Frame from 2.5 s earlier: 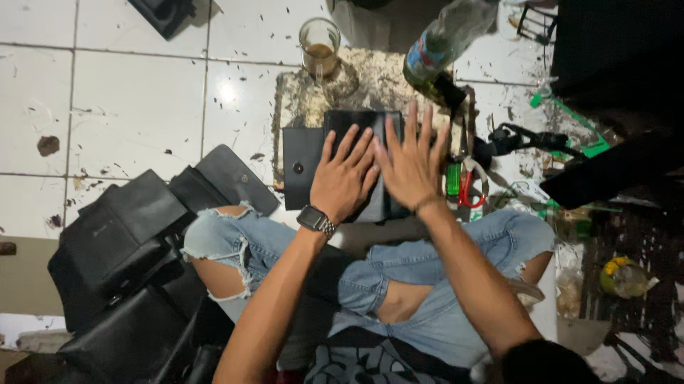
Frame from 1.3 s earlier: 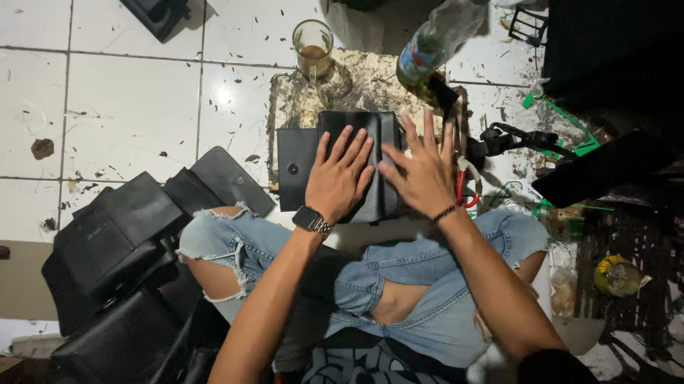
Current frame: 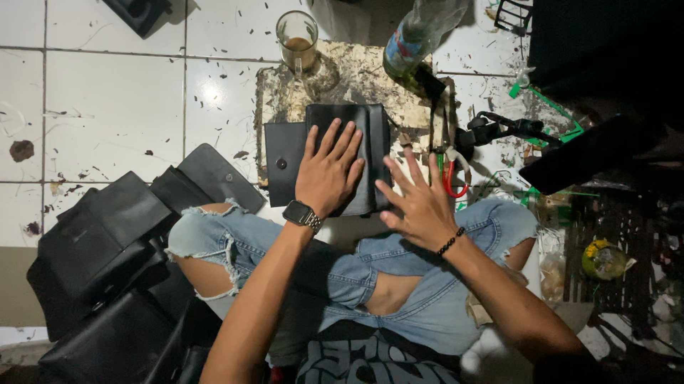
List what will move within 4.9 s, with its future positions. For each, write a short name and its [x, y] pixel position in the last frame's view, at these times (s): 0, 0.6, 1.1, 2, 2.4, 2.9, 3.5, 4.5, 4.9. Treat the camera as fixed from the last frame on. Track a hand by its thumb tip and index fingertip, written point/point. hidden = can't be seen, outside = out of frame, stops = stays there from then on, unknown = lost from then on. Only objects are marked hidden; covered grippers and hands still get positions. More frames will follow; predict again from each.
right hand: [382, 221]/[375, 186] [359, 186]/[370, 147] [360, 193]/[370, 158] [374, 223]/[373, 198] [371, 215]/[373, 185] [380, 218]/[378, 200] [373, 208]/[375, 174] [382, 238]/[388, 226] [387, 236]/[395, 238]

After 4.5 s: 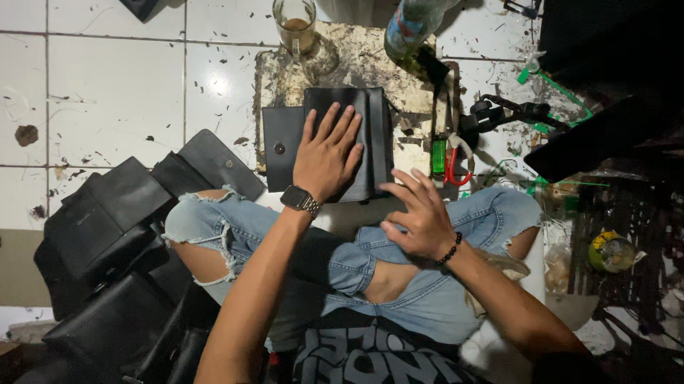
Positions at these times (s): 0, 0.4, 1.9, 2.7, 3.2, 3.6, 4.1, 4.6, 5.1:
small brown rubber eraser: [406, 126] [406, 126] [406, 126] [406, 126] [410, 127] [413, 127] [377, 121] [373, 125] [368, 106]
right hand: [379, 225]/[385, 214] [384, 223]/[393, 225] [392, 221]/[403, 234] [358, 190]/[372, 156] [367, 171]/[371, 168] [405, 131]/[411, 123] [374, 136]/[377, 128] [373, 136]/[374, 117] [372, 119]/[368, 111]

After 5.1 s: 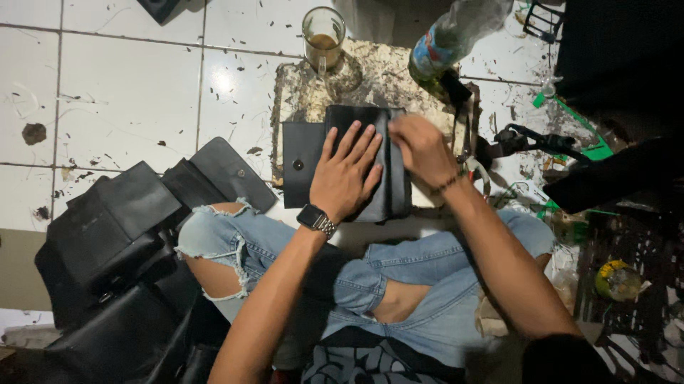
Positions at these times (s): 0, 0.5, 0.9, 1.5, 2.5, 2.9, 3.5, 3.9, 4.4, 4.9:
small brown rubber eraser: [392, 128] [393, 114] [394, 103] hidden [391, 113] hidden hidden hidden [397, 181] [396, 177]
right hand: [394, 140]/[390, 132] [394, 131]/[392, 126] [395, 106]/[397, 101] [396, 131]/[393, 125] [392, 120]/[393, 118] [402, 107]/[407, 112] [434, 130]/[436, 113] [403, 210]/[391, 193] [395, 193]/[396, 181] [399, 185]/[399, 179]

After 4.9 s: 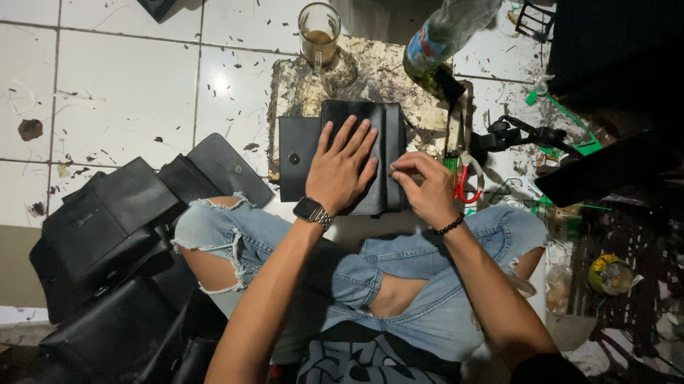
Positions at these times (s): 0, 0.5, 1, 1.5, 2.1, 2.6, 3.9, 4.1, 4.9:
black leather wallet: [345, 158] [345, 158] [345, 158] [345, 158] [345, 158] [348, 160] [362, 155] stops
small brown rubber eraser: [391, 170] [390, 166] hidden hidden hidden hidden [387, 190] [387, 181] [386, 175]
left hand: [378, 165]/[377, 136] [378, 165]/[378, 135] [378, 165]/[378, 136] [378, 165]/[378, 136] [352, 152]/[354, 125] [379, 189]/[368, 154] [375, 203]/[373, 172] stops
right hand: [394, 178]/[394, 173] [401, 171]/[396, 175] [396, 185]/[394, 188] [398, 198]/[395, 199] [401, 227]/[391, 240] [402, 211]/[398, 211] [391, 199]/[389, 191] [389, 193]/[388, 190] [394, 189]/[391, 185]

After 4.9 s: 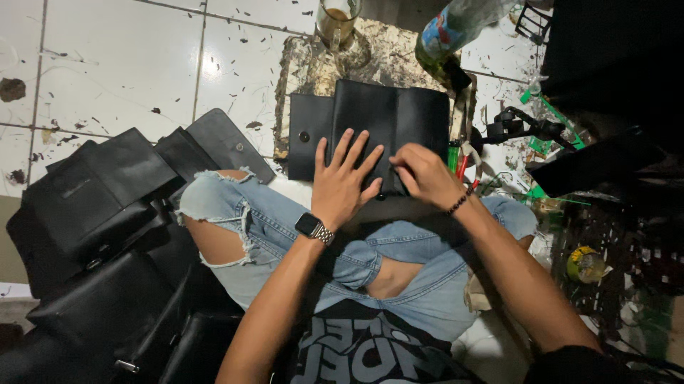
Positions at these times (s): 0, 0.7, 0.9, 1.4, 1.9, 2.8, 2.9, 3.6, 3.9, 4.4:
black leather wallet: [370, 138] [370, 138] [370, 138] [370, 138] [370, 138] [381, 139] [380, 133] [385, 141] [381, 142] [378, 142]
small brown rubber eraser: [392, 160] hidden hidden hidden [398, 92] [405, 139] [400, 132] hidden hidden hidden
left hand: [382, 185]/[383, 153] [383, 185]/[384, 154] [383, 184]/[384, 154] [383, 185]/[384, 155] [381, 186]/[383, 156] [314, 150]/[310, 145] [309, 143]/[309, 139] [335, 155]/[337, 151] [330, 156]/[330, 153] [349, 167]/[351, 146]
right hand: [399, 174]/[397, 170] [400, 178]/[398, 177] [398, 147]/[397, 144] [398, 180]/[395, 178] [405, 100]/[401, 88] [415, 141]/[407, 129] [409, 141]/[399, 127] [399, 158]/[397, 139] [398, 157]/[396, 137] [387, 156]/[388, 142]

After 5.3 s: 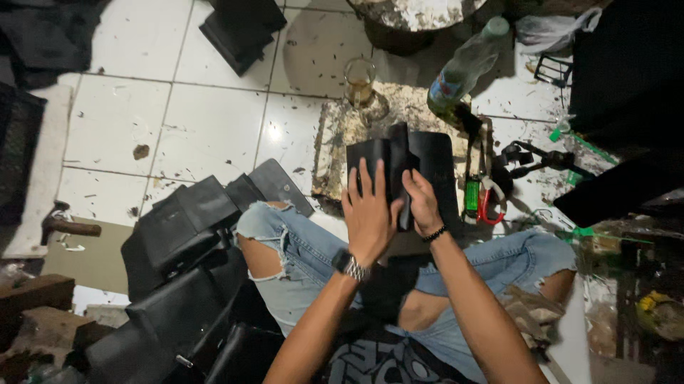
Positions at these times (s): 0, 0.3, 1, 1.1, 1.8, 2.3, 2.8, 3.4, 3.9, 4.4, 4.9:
black leather wallet: [400, 178] [399, 179] [392, 180] [391, 179] [393, 177] [393, 181] [400, 181] [385, 181] [404, 203] [415, 189] [400, 176]
left hand: [403, 207]/[380, 167] [408, 208]/[371, 156] [389, 208]/[385, 182] [393, 233]/[387, 210] [420, 216]/[397, 173] [386, 235]/[387, 213] [381, 242]/[371, 257] [312, 219]/[350, 201] [345, 197]/[338, 187] [369, 135]/[372, 111] [405, 192]/[403, 160]
right hand: [402, 173]/[393, 177] [407, 174]/[390, 181] [389, 183]/[387, 195] [388, 183]/[399, 198] [397, 177]/[388, 188] [400, 178]/[391, 194] [411, 180]/[408, 199] [428, 187]/[422, 192] [406, 209]/[397, 202] [395, 238]/[387, 233] [395, 293]/[383, 292]

